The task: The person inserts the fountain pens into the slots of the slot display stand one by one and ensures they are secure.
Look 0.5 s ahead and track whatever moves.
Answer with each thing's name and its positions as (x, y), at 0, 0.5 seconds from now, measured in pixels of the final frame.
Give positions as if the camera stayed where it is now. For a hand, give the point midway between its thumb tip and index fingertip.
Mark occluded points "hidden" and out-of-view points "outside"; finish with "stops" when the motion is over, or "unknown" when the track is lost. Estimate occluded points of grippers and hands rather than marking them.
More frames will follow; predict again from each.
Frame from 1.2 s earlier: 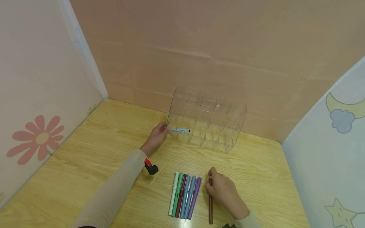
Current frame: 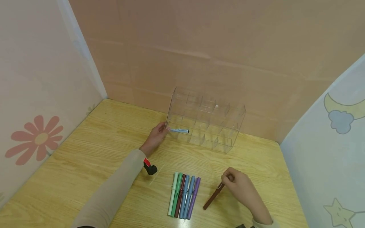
reddish-brown fountain pen: (216, 193) (219, 177)
right hand: (226, 181) (231, 172)

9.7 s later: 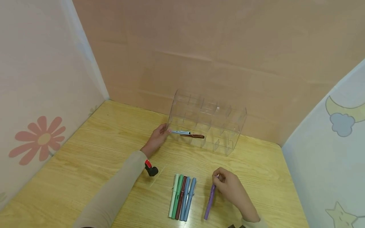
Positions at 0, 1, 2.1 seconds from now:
purple fountain pen: (211, 199) (218, 171) (220, 148)
right hand: (216, 182) (232, 164) (234, 148)

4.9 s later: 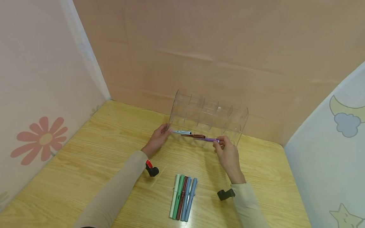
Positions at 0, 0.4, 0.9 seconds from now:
right hand: (218, 142) (221, 143) (225, 149)

